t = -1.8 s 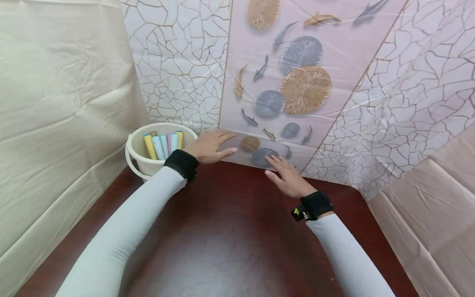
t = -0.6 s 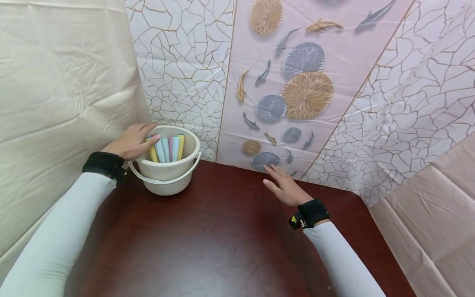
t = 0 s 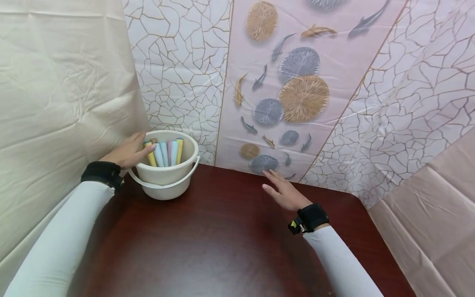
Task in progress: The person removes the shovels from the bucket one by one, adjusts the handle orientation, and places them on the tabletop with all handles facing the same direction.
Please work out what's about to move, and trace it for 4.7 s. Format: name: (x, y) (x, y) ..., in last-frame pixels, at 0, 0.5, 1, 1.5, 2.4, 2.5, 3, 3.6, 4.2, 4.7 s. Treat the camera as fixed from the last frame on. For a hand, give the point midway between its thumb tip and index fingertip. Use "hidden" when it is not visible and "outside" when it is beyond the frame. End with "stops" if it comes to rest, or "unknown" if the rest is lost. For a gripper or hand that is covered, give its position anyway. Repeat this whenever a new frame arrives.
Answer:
cream plastic bucket: (165, 167) (166, 167) (170, 167) (175, 167) (188, 169) (189, 169) (199, 170) (210, 172) (224, 173) (233, 175)
left hand: (158, 139) (157, 141) (161, 140) (167, 141) (181, 141) (183, 141) (192, 141) (202, 143) (214, 146) (224, 147)

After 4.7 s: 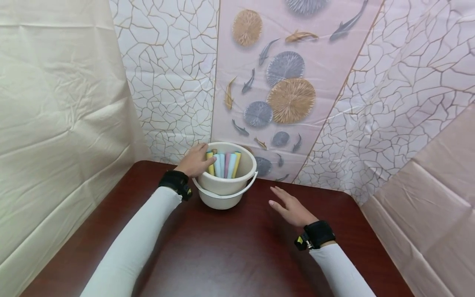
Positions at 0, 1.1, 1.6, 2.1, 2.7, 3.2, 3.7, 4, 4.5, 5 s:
cream plastic bucket: (225, 177) (242, 179) (248, 180) stops
light blue shovel: (232, 165) (232, 165) (232, 165) (232, 165) (232, 165) (232, 165) (232, 165) (232, 165) (252, 173) (250, 175)
left hand: (216, 150) (234, 152) (239, 153) stops
right hand: (274, 193) (279, 194) (281, 194) (282, 196) (291, 180) (278, 165) (264, 160) (261, 162) (259, 168) (260, 174)

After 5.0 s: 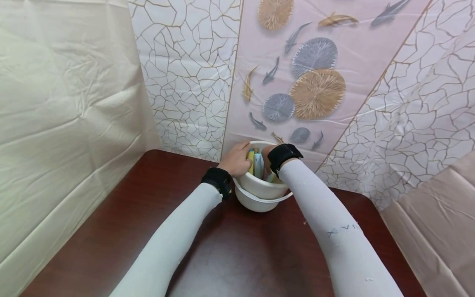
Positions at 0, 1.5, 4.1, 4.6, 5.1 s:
light blue shovel: (270, 176) (271, 170) hidden hidden (371, 268)
right hand: (276, 171) (285, 159) unknown

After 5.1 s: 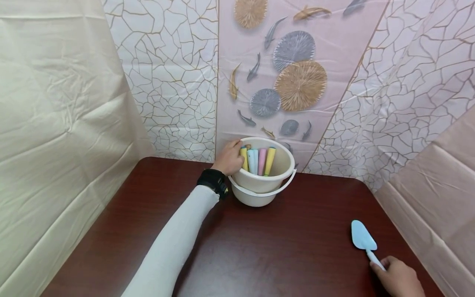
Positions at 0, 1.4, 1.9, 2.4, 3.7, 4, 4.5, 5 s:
green shovel with yellow handle: (269, 161) (269, 161) (269, 161) (269, 161) (269, 161) (269, 161) (267, 170) (267, 172)
right hand: (379, 264) (374, 243) (341, 189) (288, 159) (273, 151) (272, 154) (270, 158) (271, 162)

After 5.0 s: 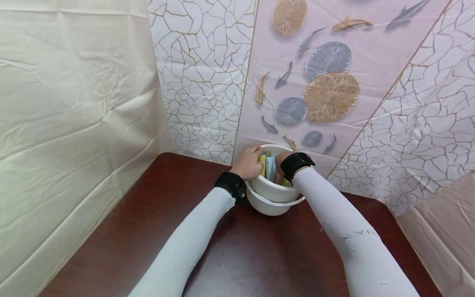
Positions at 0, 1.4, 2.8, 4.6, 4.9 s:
green shovel with yellow handle: (286, 181) (287, 171) (338, 187) hidden hidden
right hand: (289, 172) (305, 159) (357, 189) unknown

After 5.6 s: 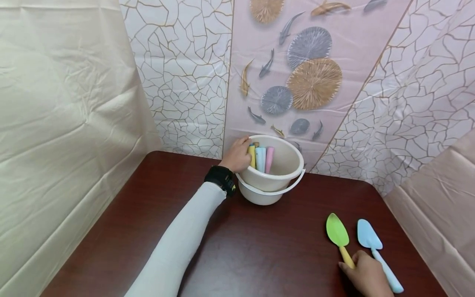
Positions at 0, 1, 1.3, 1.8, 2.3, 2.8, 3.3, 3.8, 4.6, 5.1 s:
right hand: (349, 263) (349, 260) (353, 237) (341, 187) (309, 157) (284, 146) (275, 148) (271, 150) (273, 153) (275, 165)

